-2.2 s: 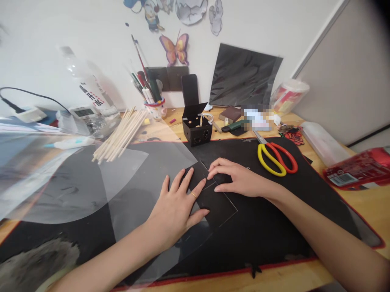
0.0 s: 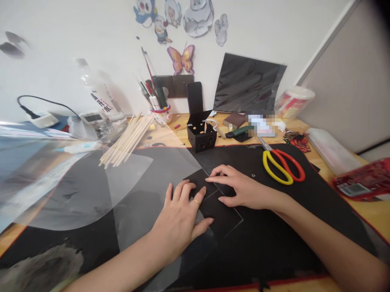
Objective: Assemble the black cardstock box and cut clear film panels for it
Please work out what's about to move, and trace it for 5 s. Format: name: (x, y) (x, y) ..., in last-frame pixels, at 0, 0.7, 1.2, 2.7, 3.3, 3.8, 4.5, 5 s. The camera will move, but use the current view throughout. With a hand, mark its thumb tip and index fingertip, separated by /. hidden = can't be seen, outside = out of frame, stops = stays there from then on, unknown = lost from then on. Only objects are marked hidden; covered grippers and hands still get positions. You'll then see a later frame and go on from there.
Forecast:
flat black cardstock panel: (213, 203) (214, 204) (215, 205) (214, 205) (215, 203) (214, 199) (212, 199) (216, 193)

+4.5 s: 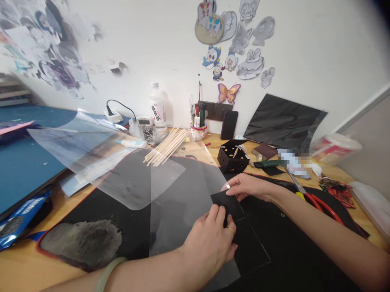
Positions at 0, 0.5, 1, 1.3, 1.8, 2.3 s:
clear plastic film sheet: (186, 199) (194, 191) (239, 115) (348, 35) (314, 75) (310, 99)
flat black cardstock panel: (239, 225) (248, 220) (250, 182) (234, 157) (228, 152) (227, 146)
left hand: (236, 245)/(231, 217) (243, 248)/(243, 218) (288, 291)/(263, 220) (290, 173)/(272, 154) (256, 145)/(249, 143) (254, 142)/(247, 140)
right hand: (227, 195)/(221, 194) (235, 188)/(228, 185) (291, 146)/(283, 138) (287, 142)/(285, 134) (270, 146)/(270, 141) (266, 146)/(264, 142)

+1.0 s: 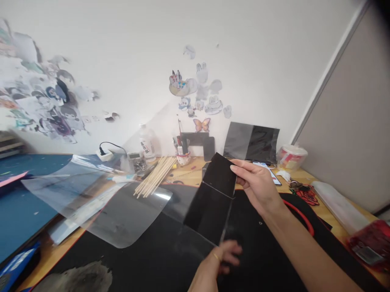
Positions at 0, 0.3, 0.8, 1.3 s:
clear plastic film sheet: (198, 150) (235, 110) (236, 122) (240, 134)
flat black cardstock panel: (212, 197) (197, 180) (198, 175) (197, 171)
left hand: (254, 286)/(234, 228) (226, 186)/(221, 174) (215, 168)/(213, 166) (214, 166)/(211, 164)
right hand: (231, 167)/(229, 161) (227, 165)/(229, 158) (223, 167)/(227, 162) (223, 167)/(225, 163)

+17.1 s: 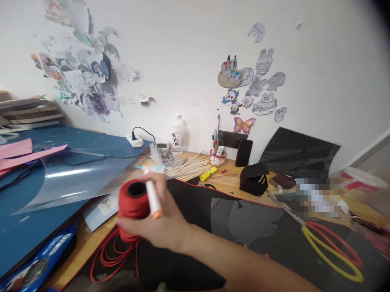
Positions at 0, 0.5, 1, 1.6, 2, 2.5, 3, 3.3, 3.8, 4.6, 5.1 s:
clear plastic film sheet: (262, 231) (263, 230) (280, 238) (303, 248) (305, 251) (315, 262) (313, 275) (302, 272) (309, 271) (321, 272) (321, 271)
flat black cardstock panel: hidden hidden hidden (276, 284) outside outside outside outside outside outside outside
spool of red cord: (133, 209) (243, 151) (233, 158) (239, 159) stops
white marker with orange ends: (153, 199) (256, 140) (235, 149) (327, 186) (334, 273) outside stops
right hand: (120, 226)/(140, 180) (240, 146)/(254, 134) (228, 154)/(235, 143) (307, 170)/(291, 175) (310, 264)/(299, 255) outside/(296, 288) outside/(287, 283) outside/(286, 282) outside/(288, 284) outside/(293, 289) outside/(294, 291)

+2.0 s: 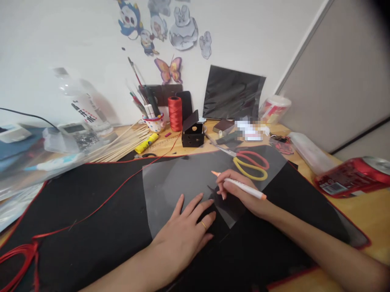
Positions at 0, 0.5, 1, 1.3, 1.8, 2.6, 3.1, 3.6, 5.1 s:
clear plastic film sheet: (198, 182) (209, 187) (174, 211) (162, 213) (170, 208) (202, 197) (203, 196) (201, 196) (203, 188)
flat black cardstock panel: (218, 215) (215, 227) (209, 234) (206, 232) (208, 233) (204, 245) (203, 245) (214, 227) (213, 223)
white marker with orange ends: (239, 185) (233, 205) (235, 207) (236, 206) (234, 206) (232, 207) (233, 207) (245, 192) (241, 197)
left hand: (208, 231)/(216, 216) (208, 228)/(214, 214) (204, 241)/(214, 215) (203, 242)/(213, 215) (204, 243)/(213, 216) (203, 242)/(216, 217) (206, 241)/(216, 221) (208, 236)/(214, 221) (204, 234)/(216, 225)
right hand: (224, 187)/(219, 183) (223, 225)/(215, 208) (220, 219)/(213, 207) (220, 220)/(214, 206) (220, 219)/(214, 207) (222, 226)/(214, 210) (223, 225)/(215, 211) (228, 203)/(217, 197) (218, 199)/(225, 200)

